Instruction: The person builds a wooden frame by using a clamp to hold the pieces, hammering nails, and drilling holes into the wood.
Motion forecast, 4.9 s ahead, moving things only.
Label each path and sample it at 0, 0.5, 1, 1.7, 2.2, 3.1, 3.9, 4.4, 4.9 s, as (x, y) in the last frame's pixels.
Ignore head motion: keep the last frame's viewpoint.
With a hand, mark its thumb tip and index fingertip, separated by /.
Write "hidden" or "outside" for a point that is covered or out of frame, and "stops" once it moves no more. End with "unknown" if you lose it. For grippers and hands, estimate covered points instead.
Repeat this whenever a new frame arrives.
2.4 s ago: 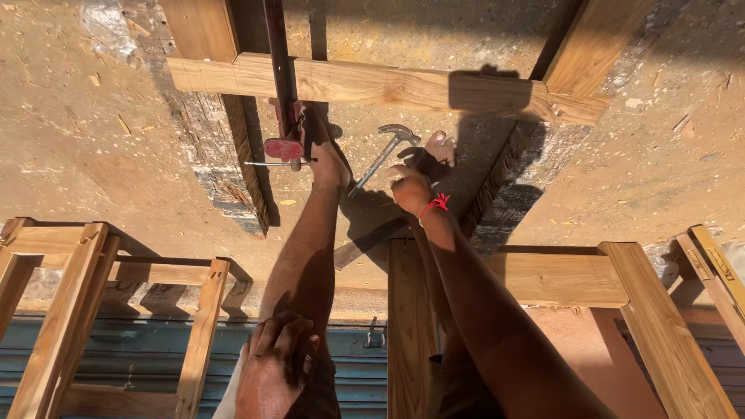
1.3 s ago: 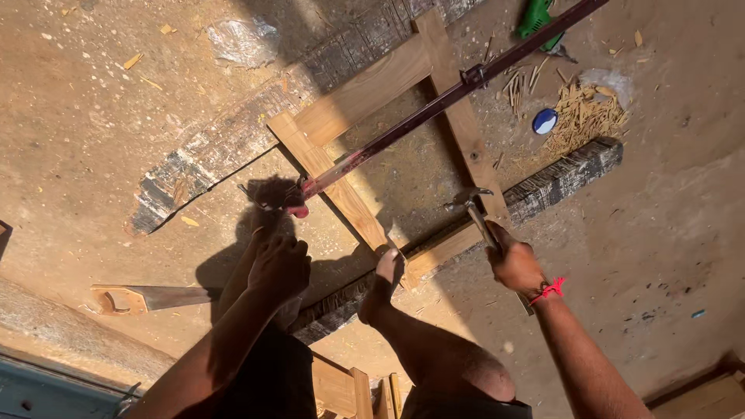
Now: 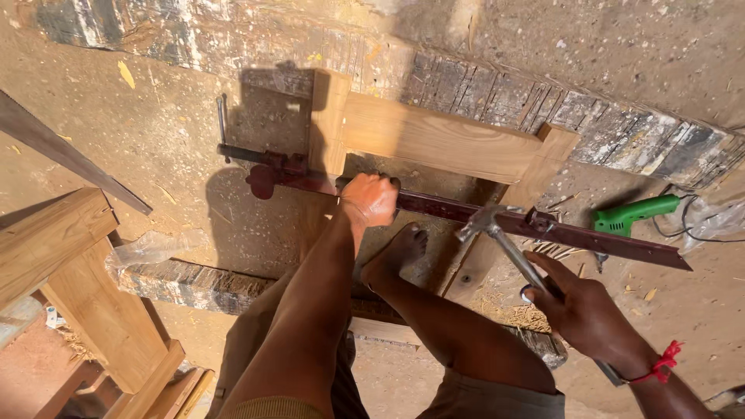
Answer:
steel claw hammer: (530, 274) (520, 4) (470, 0) outside (432, 24) (500, 45) (656, 259) (528, 287) (566, 324)
green electric drill: (623, 219) (623, 219) (623, 219) (623, 219) (623, 219) (623, 219) (623, 219) (623, 219) (629, 202)
left hand: (383, 205)/(382, 199) (393, 199)/(387, 202) (385, 205)/(381, 201) (384, 208)/(385, 207) (377, 208)/(379, 210) (379, 197)/(374, 200) (385, 207)/(374, 191) (395, 218)/(397, 197) (383, 260)/(384, 234)
right hand: (525, 286)/(525, 249) outside (468, 15)/outside (468, 14)/outside (470, 47)/(465, 32) (520, 76)/(510, 37) (618, 273)/(636, 233) (503, 327)/(503, 314) (701, 261)/(703, 249)

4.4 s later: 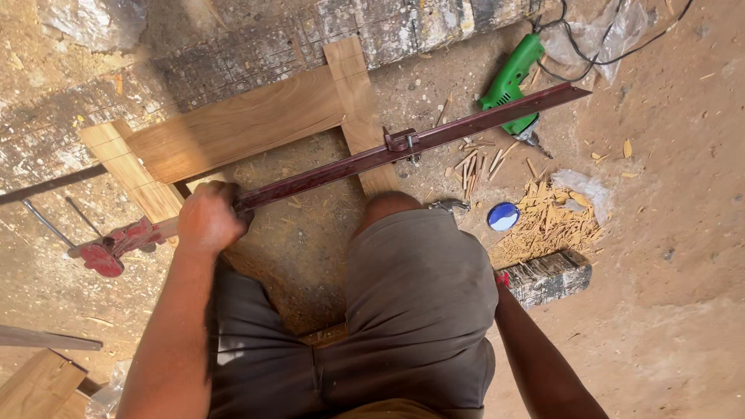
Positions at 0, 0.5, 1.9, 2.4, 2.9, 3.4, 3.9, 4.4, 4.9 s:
green electric drill: (510, 95) (502, 85) (705, 111) (486, 160) (464, 138) (450, 132) (442, 124) (419, 119) (417, 122)
left hand: (247, 213)/(239, 193) (229, 254)/(216, 230) (417, 220)/(409, 143) (390, 215)/(369, 154) (329, 180)/(311, 125) (302, 166)/(286, 139) (295, 157)/(277, 137) (297, 160)/(278, 134) (294, 153)/(272, 141)
right hand: (455, 262)/(451, 251) (533, 89)/(525, 77) (662, 178)/(697, 153) (399, 239)/(410, 211) (360, 202)/(364, 173) (338, 197)/(337, 132) (326, 189)/(320, 128) (325, 181)/(304, 127) (333, 188)/(306, 127)

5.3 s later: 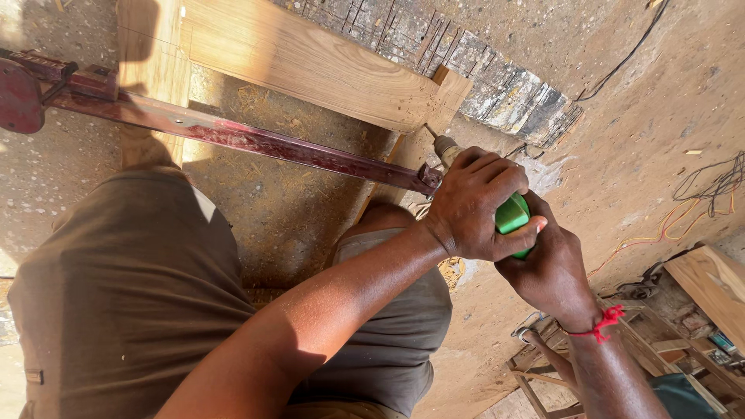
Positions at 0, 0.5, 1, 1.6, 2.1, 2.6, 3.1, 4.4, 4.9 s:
green electric drill: (495, 196) (545, 196) (547, 179) (527, 163) (511, 169) (562, 248) (523, 225) (368, 247) (89, 222)
left hand: (543, 224)/(518, 196) (613, 237)/(585, 200) (609, 212)/(578, 181) (574, 190)/(549, 162) (556, 184)/(533, 159) (625, 310)/(597, 242) (576, 271)/(553, 222) (407, 341)/(371, 263) (28, 277)/(16, 223)
right hand: (501, 248)/(520, 192) (539, 261)/(565, 209) (541, 235)/(565, 192) (522, 210)/(542, 165) (506, 215)/(524, 167) (564, 299)/(582, 248) (526, 269)/(545, 224) (423, 324)/(421, 282) (167, 293)/(170, 246)

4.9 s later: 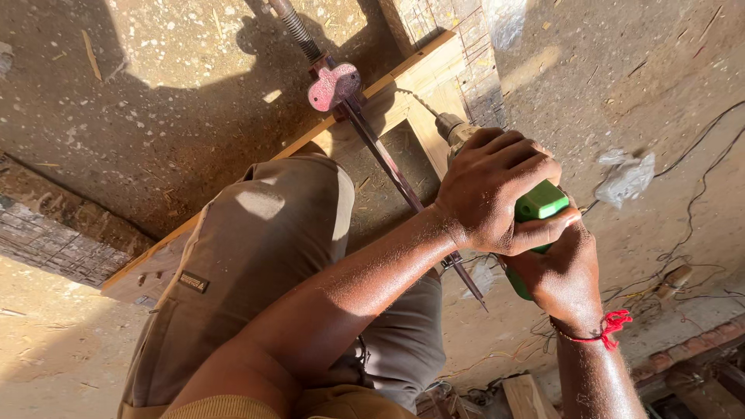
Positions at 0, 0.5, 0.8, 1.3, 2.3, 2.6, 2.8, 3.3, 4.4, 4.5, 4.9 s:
green electric drill: (516, 186) (506, 166) (501, 156) (496, 146) (523, 183) (517, 152) (515, 149) (515, 137) (468, 100) (469, 109) (545, 194)
left hand: (575, 218)/(550, 183) (566, 193)/(541, 156) (561, 182)/(534, 146) (554, 171)/(527, 132) (596, 226)/(565, 179) (593, 183)/(565, 141) (586, 178)/(554, 143) (586, 172)/(553, 131) (525, 119)/(495, 104) (525, 126)/(494, 111) (621, 242)/(589, 198)
right hand: (499, 242)/(517, 216) (501, 228)/(518, 193) (504, 216)/(522, 171) (496, 201)/(519, 147) (527, 257)/(544, 207) (519, 224)/(537, 196) (515, 218)/(530, 189) (508, 207)/(534, 168) (467, 167)/(488, 127) (468, 178)/(486, 141) (559, 287)/(574, 219)

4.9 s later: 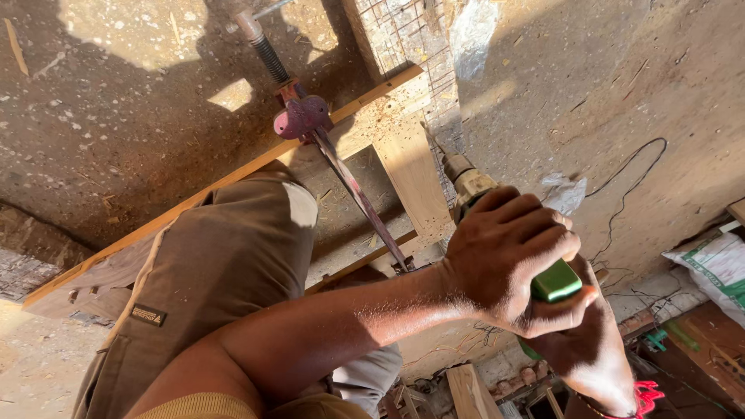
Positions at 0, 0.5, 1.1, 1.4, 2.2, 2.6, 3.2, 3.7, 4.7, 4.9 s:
green electric drill: (521, 243) (520, 418) (448, 338) (435, 324) (415, 307) stops
small wooden peg: hidden hidden hidden hidden hidden (361, 308) (351, 299) (407, 319) (483, 237) (478, 234)
left hand: (586, 300)/(560, 257) outside (450, 352)/(454, 343) (411, 338)/(415, 326) (384, 326)/(383, 314) (379, 329)/(378, 317) (375, 333)/(374, 321) (450, 364)/(458, 359) (513, 272)/(520, 267) (508, 267)/(516, 263)
right hand: (528, 324)/(543, 260) (538, 416)/(549, 369) (489, 410)/outside (441, 319)/(453, 329) (437, 290)/(442, 290) (373, 319)/(376, 323) (362, 312)/(363, 315) (424, 343)/(427, 342) (359, 293)/(359, 292) (365, 304)/(365, 300)

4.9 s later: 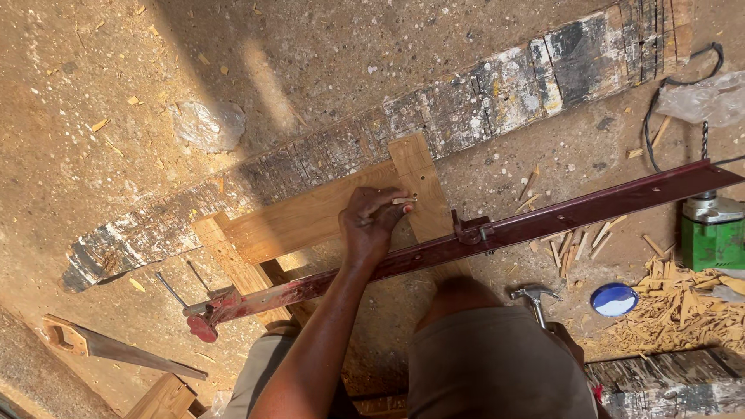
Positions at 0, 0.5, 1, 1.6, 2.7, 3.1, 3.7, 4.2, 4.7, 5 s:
steel claw hammer: (539, 314) (586, 318) (441, 243) (473, 256) (448, 195) (457, 190) (602, 311) (525, 288) stops
small wooden peg: hidden hidden hidden hidden hidden hidden hidden hidden (570, 255) (632, 318)
left hand: (408, 206)/(402, 194) (401, 213)/(405, 201) (375, 222)/(372, 208) (378, 253)/(374, 257) (379, 257)/(370, 252) (381, 248)/(373, 251) (393, 236)/(387, 238) (412, 233)/(405, 242) stops
right hand: (538, 337)/(542, 329) (571, 332)/(571, 304) (465, 245)/(481, 225) (468, 234)/(477, 217) (470, 206)/(484, 192) (479, 204)/(496, 192) (581, 315)/(584, 306) (559, 271)/(556, 270) (571, 255)/(570, 261) (644, 306)/(659, 304)

